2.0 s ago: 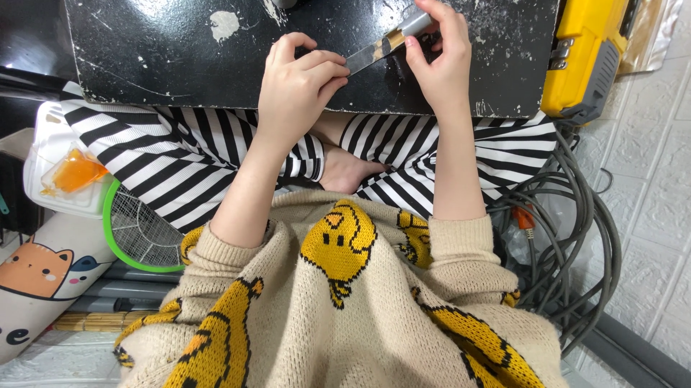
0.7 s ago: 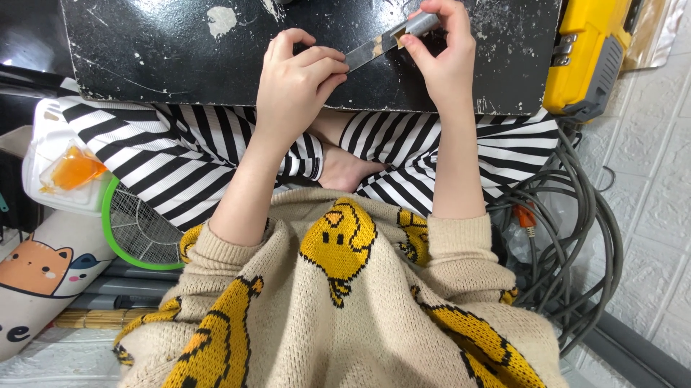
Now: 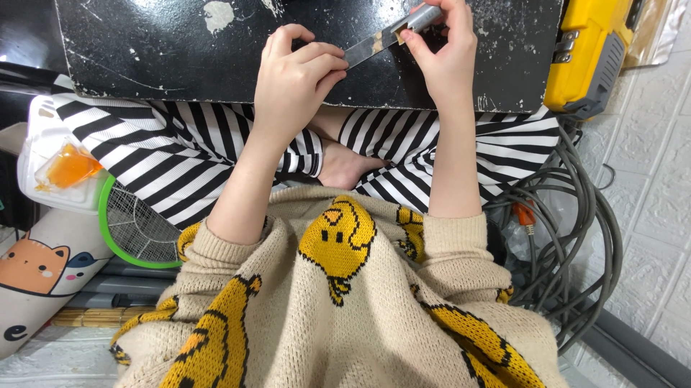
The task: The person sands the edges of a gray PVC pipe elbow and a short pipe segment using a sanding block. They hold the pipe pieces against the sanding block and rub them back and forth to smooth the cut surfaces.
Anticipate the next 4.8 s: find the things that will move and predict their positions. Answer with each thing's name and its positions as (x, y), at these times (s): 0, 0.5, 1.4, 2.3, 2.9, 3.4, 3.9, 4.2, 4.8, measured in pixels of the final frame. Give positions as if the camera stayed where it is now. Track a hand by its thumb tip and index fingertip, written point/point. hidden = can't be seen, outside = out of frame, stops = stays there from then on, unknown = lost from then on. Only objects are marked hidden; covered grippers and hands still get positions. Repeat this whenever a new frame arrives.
short gray PVC pipe segment: (421, 19) (422, 24) (412, 26) (409, 30) (427, 20) (426, 20) (428, 17) (418, 18) (432, 12)
right hand: (405, 31)/(424, 7) (403, 34)/(423, 14) (399, 34)/(417, 16) (396, 38)/(412, 12) (417, 22)/(435, 12) (414, 24)/(433, 18) (414, 18)/(434, 1) (406, 18)/(426, 5) (421, 13)/(438, 11)

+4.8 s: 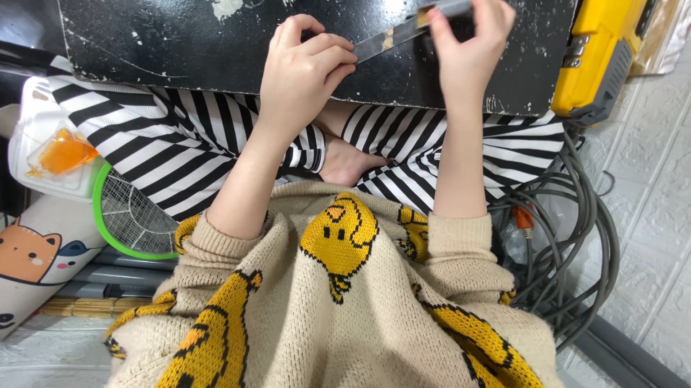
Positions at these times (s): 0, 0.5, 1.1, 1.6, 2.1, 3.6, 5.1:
short gray PVC pipe segment: (446, 10) (435, 16) (441, 9) (439, 6) (423, 21) (412, 29) (388, 41)
long flat gray sanding stick: (391, 38) (390, 39) (391, 36) (391, 36) (386, 40) (377, 44) (372, 42)
left hand: (354, 62)/(351, 58) (355, 61)/(351, 57) (355, 60)/(350, 57) (356, 62)/(351, 57) (355, 64)/(350, 59) (355, 65)/(346, 54) (336, 63)/(338, 49)
right hand: (435, 10)/(452, 9) (424, 19)/(437, 6) (428, 15)/outside (431, 11)/outside (418, 23)/outside (402, 36)/outside (375, 48)/(396, 12)

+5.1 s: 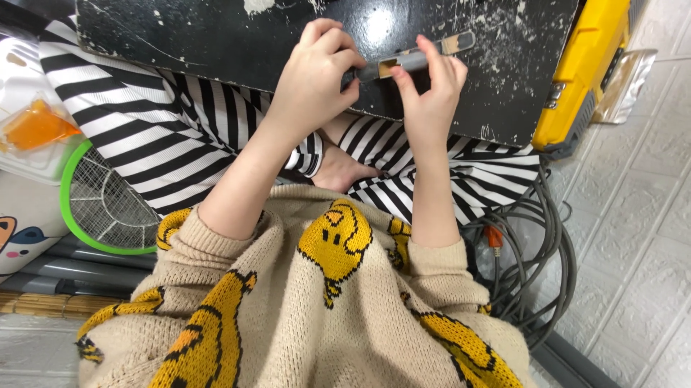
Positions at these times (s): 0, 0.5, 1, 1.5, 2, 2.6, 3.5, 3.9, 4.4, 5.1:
short gray PVC pipe segment: (407, 64) (403, 63) (407, 62) (401, 66) (400, 64) (400, 72) (419, 74) (478, 54) (483, 59) (498, 57)
long flat gray sanding stick: (393, 61) (390, 60) (393, 59) (393, 60) (392, 58) (400, 61) (405, 62) (412, 61) stops
left hand: (356, 76)/(360, 63) (356, 76)/(360, 66) (357, 76)/(360, 66) (356, 77)/(360, 66) (356, 77)/(360, 64) (357, 79)/(362, 66) (354, 78)/(361, 65) (361, 72)/(359, 62) (345, 64)/(360, 67) (361, 65)/(361, 49)
right hand: (394, 67)/(418, 39) (391, 68)/(413, 37) (394, 67)/(418, 38) (387, 71)/(412, 40) (387, 70)/(412, 38) (385, 80)/(408, 52) (402, 72)/(416, 63) (463, 53)/(482, 42) (478, 52)/(483, 50) (488, 56)/(509, 51)

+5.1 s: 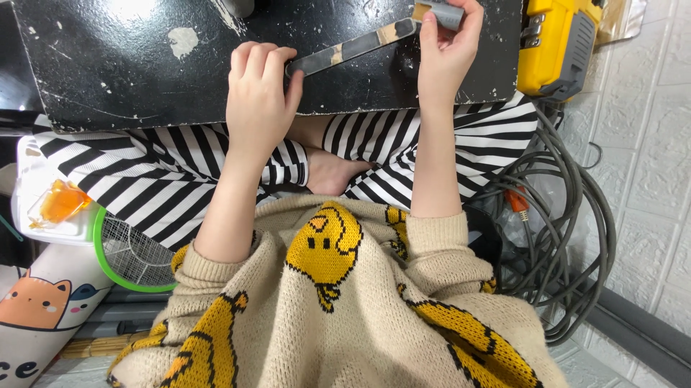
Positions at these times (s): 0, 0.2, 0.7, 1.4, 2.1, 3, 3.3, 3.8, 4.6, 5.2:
short gray PVC pipe segment: (441, 13) (433, 17) (429, 18) (428, 16) (432, 17) (425, 21) (422, 22) (431, 19) (430, 18) (424, 23)
right hand: (430, 15)/(449, 3) (424, 13)/outside (418, 16)/outside (418, 15)/outside (423, 15)/outside (418, 20)/outside (414, 21)/outside (423, 18)/outside (421, 15)/(425, 6) (417, 21)/(419, 23)

